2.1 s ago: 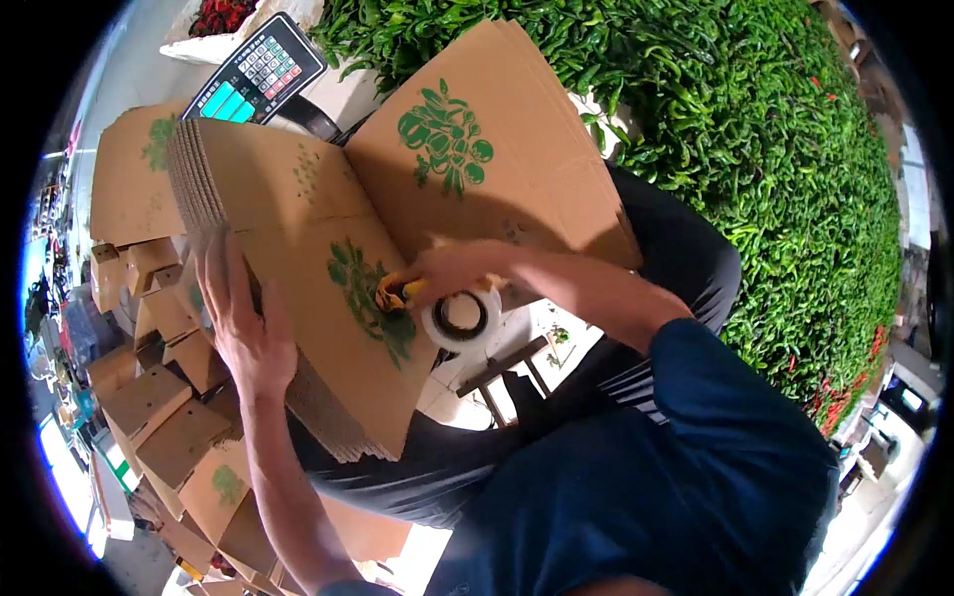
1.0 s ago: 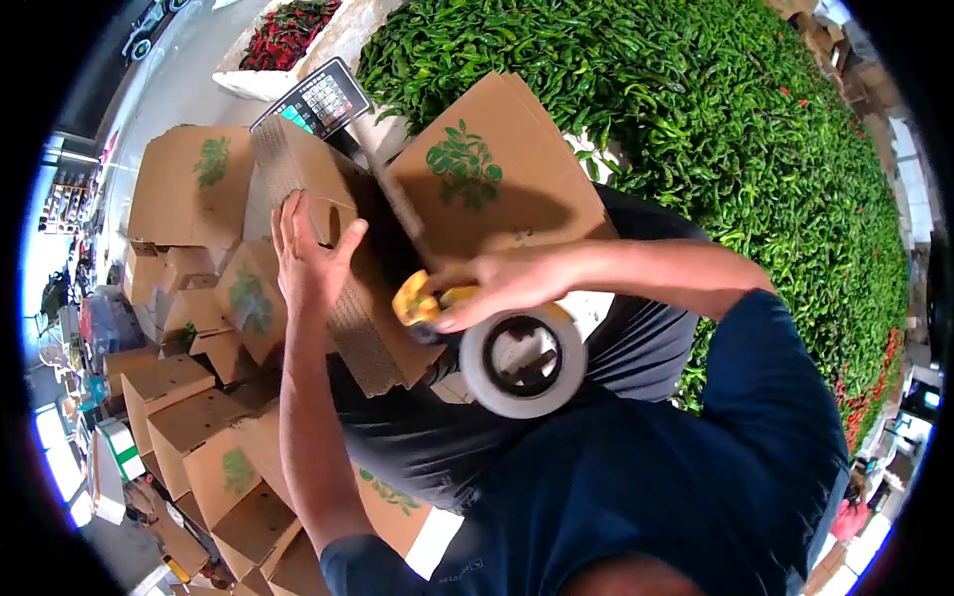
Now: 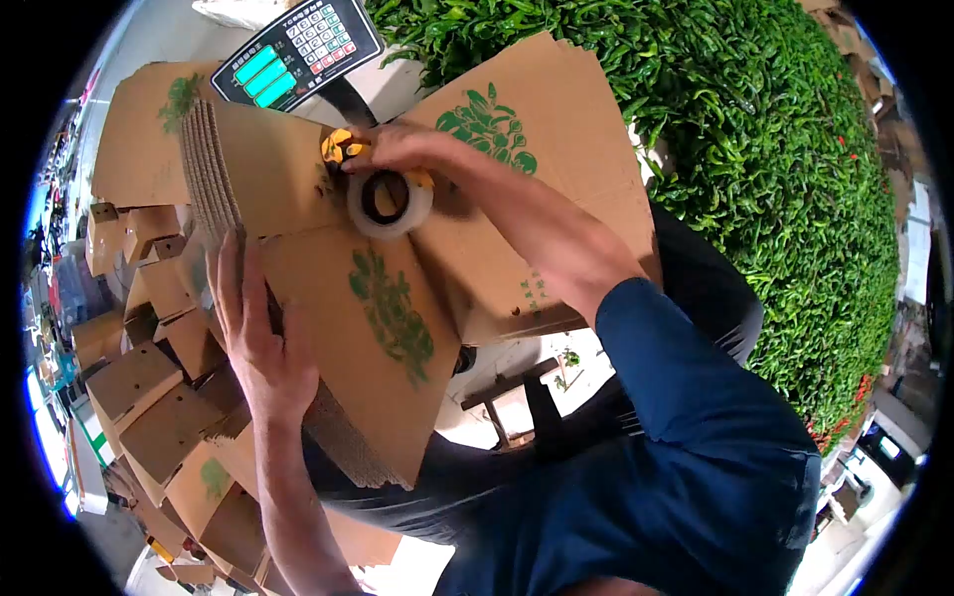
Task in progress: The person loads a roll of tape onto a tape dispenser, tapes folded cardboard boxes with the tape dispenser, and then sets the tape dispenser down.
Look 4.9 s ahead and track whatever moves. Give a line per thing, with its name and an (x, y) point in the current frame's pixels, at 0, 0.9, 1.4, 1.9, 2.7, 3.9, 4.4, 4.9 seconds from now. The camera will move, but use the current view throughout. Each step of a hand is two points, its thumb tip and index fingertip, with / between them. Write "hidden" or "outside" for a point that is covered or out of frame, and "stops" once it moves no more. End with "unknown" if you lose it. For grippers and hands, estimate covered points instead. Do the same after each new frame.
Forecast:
yellow tape dispenser with clear tape roll: (377, 185) (471, 232) (411, 204) (386, 195) (466, 333) (454, 267) (518, 345) (367, 137)
stack of flattened cardboard boxes: (320, 283) (335, 303) (330, 296) (328, 282) (342, 302) (363, 297) (347, 286) (336, 288)
left hand: (282, 304)/(255, 242) (276, 305)/(250, 242) (282, 302)/(250, 242) (277, 301)/(252, 238) (283, 297)/(256, 235) (306, 281)/(280, 212) (305, 284)/(279, 221) (307, 275)/(279, 215)
right hand: (347, 171)/(352, 131) (474, 169)/(444, 186) (404, 160)/(395, 164) (362, 162)/(366, 158) (434, 325)/(427, 308) (448, 301)/(426, 281) (503, 365)/(474, 348) (404, 118)/(368, 108)

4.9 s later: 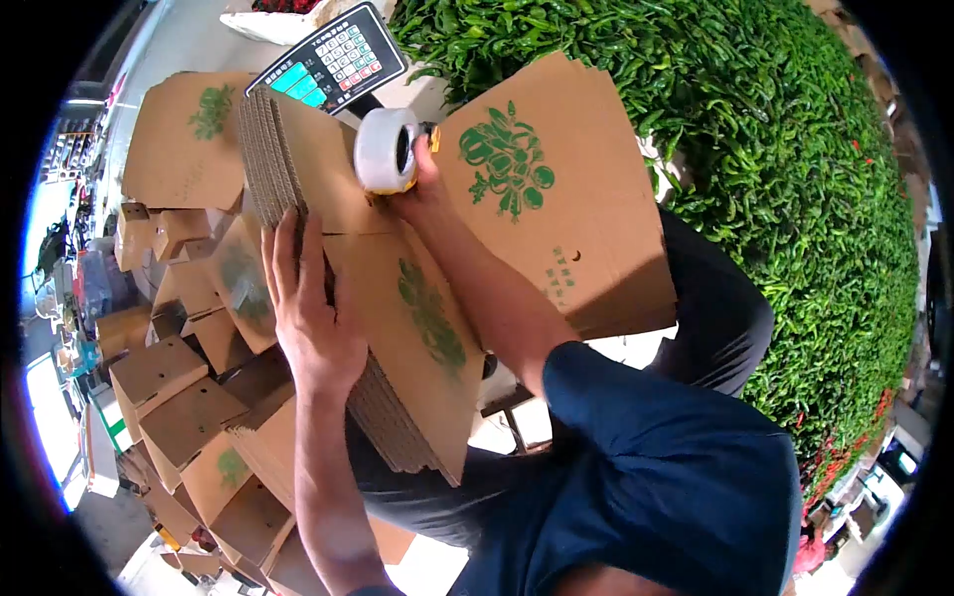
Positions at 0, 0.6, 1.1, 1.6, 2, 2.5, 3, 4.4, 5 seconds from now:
yellow tape dispenser with clear tape roll: (394, 150) (510, 220) (502, 486) (520, 240) (418, 196) (384, 194) (469, 312) (454, 262) (382, 186)
stack of flattened cardboard boxes: (362, 283) (356, 309) (336, 313) (344, 308) (333, 295) (336, 282) (341, 295) (328, 313) (319, 285)
left hand: (336, 270)/(313, 215) (336, 277)/(296, 228) (318, 274)/(277, 233) (296, 287)/(266, 240) (281, 297)/(251, 252) (283, 293)/(262, 249) (287, 286)/(263, 246) (282, 297)/(253, 249) (276, 297)/(250, 245)
right hand: (428, 133)/(394, 123) (536, 180)/(480, 184) (510, 504)/(478, 433) (509, 227)/(549, 167) (405, 168)/(412, 157) (351, 177)/(368, 164) (443, 318)/(447, 297) (444, 221)/(457, 203) (356, 160)/(367, 154)

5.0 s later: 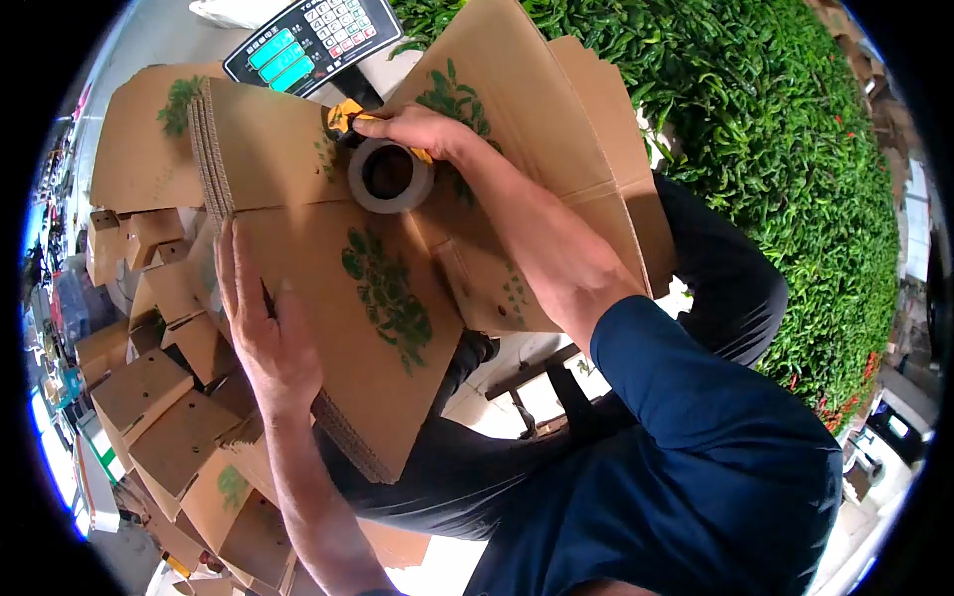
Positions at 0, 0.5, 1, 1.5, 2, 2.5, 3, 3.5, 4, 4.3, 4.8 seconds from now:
yellow tape dispenser with clear tape roll: (380, 158) (384, 196) (467, 270) (518, 314) (432, 197) (516, 444) (527, 227) (385, 187) (361, 173) (368, 190) (461, 318)
stack of flattened cardboard boxes: (328, 265) (331, 280) (346, 285) (336, 279) (334, 296) (321, 310) (338, 293) (328, 282) (325, 278) (327, 286) (326, 291)
left hand: (276, 284)/(240, 223) (268, 283)/(234, 231) (278, 276)/(245, 221) (263, 291)/(242, 230) (287, 274)/(247, 230) (294, 265)/(280, 228) (272, 283)/(222, 237) (267, 287)/(221, 237) stops
right hand: (353, 128)/(361, 124) (361, 185)/(374, 171) (441, 289)/(430, 264) (502, 343)/(479, 330) (434, 128)/(405, 150) (497, 455)/(473, 367) (503, 223)/(562, 150) (366, 159)/(372, 146) (323, 154)/(340, 141) (335, 178)/(353, 161) (435, 325)/(407, 291)

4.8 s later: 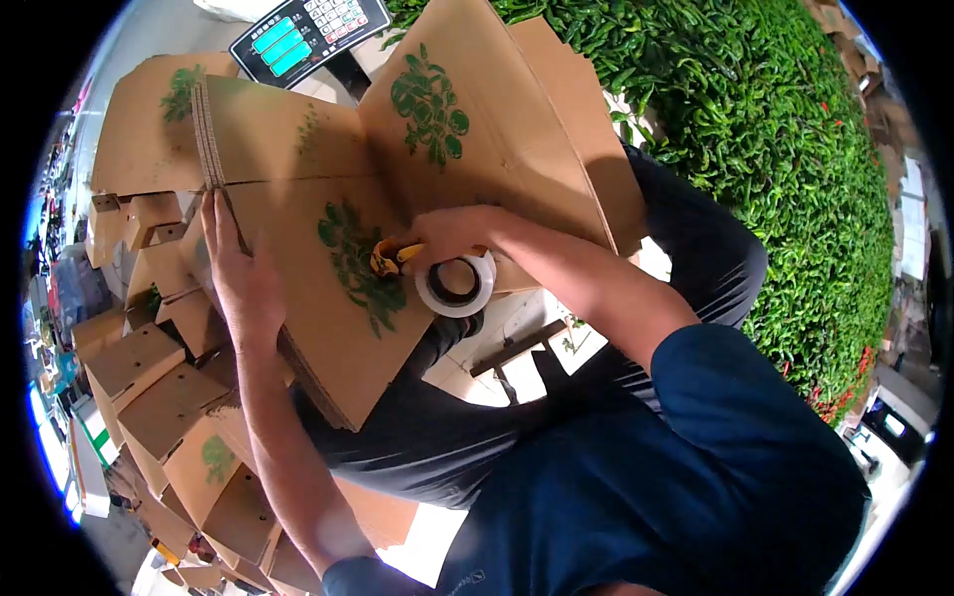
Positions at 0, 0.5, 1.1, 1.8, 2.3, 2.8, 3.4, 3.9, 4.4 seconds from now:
yellow tape dispenser with clear tape roll: (438, 276) (421, 215) (450, 415) (394, 138) (401, 242) (443, 186) (389, 240) (447, 254) (416, 169)
stack of flattened cardboard boxes: (310, 238) (310, 228) (295, 235) (304, 247) (302, 233) (317, 227) (316, 262) (321, 253) (312, 224)
left hand: (253, 230)/(220, 190) (262, 224)/(229, 181) (307, 200)/(244, 167) (253, 232)/(223, 182) (252, 233)/(220, 187) (269, 219)/(235, 174) (341, 206)/(298, 193) (345, 231)/(325, 214) (263, 222)/(225, 182)
right hand: (412, 280)/(388, 251) (401, 246)/(397, 228) (390, 411)/(364, 370) (373, 107)/(385, 106) (376, 233)/(369, 211) (425, 130)/(416, 161) (371, 173)/(352, 205) (436, 199)/(420, 212) (415, 136)/(408, 156)

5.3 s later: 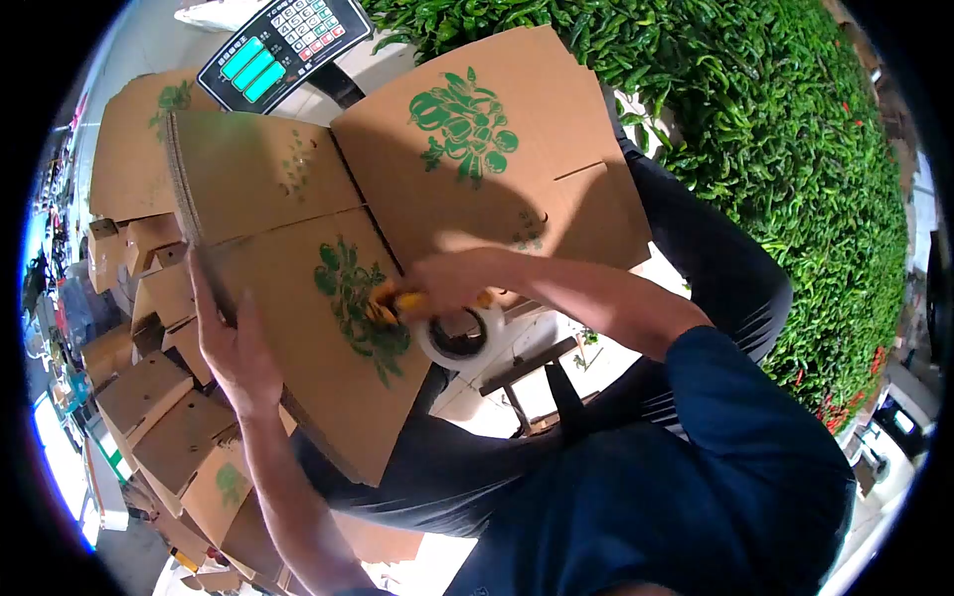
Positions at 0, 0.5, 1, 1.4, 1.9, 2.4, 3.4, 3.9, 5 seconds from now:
yellow tape dispenser with clear tape roll: (441, 322) (425, 288) (501, 304) (490, 485) (584, 419) (429, 231) (423, 321) (444, 304) (551, 246)
stack of flattened cardboard boxes: (306, 276) (303, 266) (313, 290) (296, 285) (309, 315) (289, 301) (282, 293) (281, 274) (285, 309)
left hand: (241, 290)/(199, 249) (250, 279)/(205, 243) (240, 278)/(213, 231) (295, 252)/(226, 212) (257, 273)/(215, 227) (216, 299)/(192, 261) (220, 296)/(188, 267) (224, 279)/(194, 253) (236, 308)/(221, 276)
right hand: (405, 325)/(394, 302) (420, 316)/(410, 287) (469, 273)/(465, 251) (461, 517)/(374, 397) (577, 423)/(508, 326) (426, 190)/(422, 182) (396, 333)/(395, 303) (431, 341)/(435, 318) (540, 206)/(549, 151)

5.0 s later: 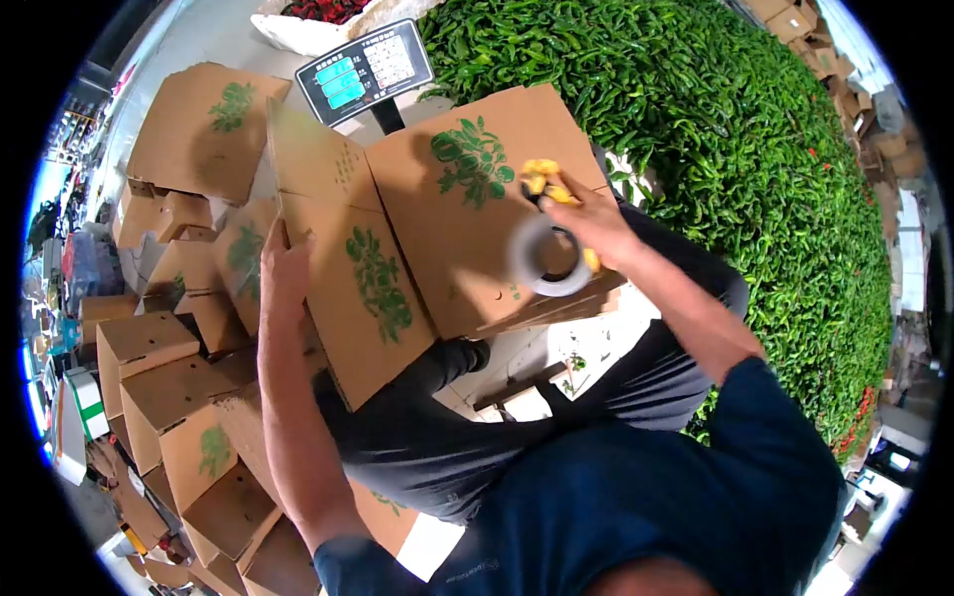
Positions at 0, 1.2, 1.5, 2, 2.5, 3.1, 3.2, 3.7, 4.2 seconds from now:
yellow tape dispenser with clear tape roll: (552, 235) (439, 317) (441, 261) (563, 314) (631, 150) (582, 112) (579, 117) (597, 92) (456, 169)
stack of flattened cardboard boxes: (347, 250) (337, 239) (354, 226) (383, 220) (420, 212) (425, 188) (427, 188) (425, 218) (385, 242)
stack of flattened cardboard boxes: (489, 209) (489, 209) (489, 209) (489, 209) (489, 209) (489, 209) (495, 209) (489, 196) (387, 235)
left hand: (311, 234)/(300, 214) (300, 235)/(272, 204) (328, 222)/(326, 210) (366, 208)/(364, 195) (398, 189)/(391, 194) (408, 192)/(399, 195) (414, 186)/(399, 196) (442, 175)/(408, 165) (409, 212)/(307, 170)
right hand: (546, 200)/(553, 173) (416, 309)/(402, 292) (422, 279)/(420, 267) (543, 315)/(533, 302) (648, 145)/(623, 145) (597, 102)/(574, 107) (596, 108)/(571, 112) (630, 74)/(577, 69) (494, 148)/(436, 151)

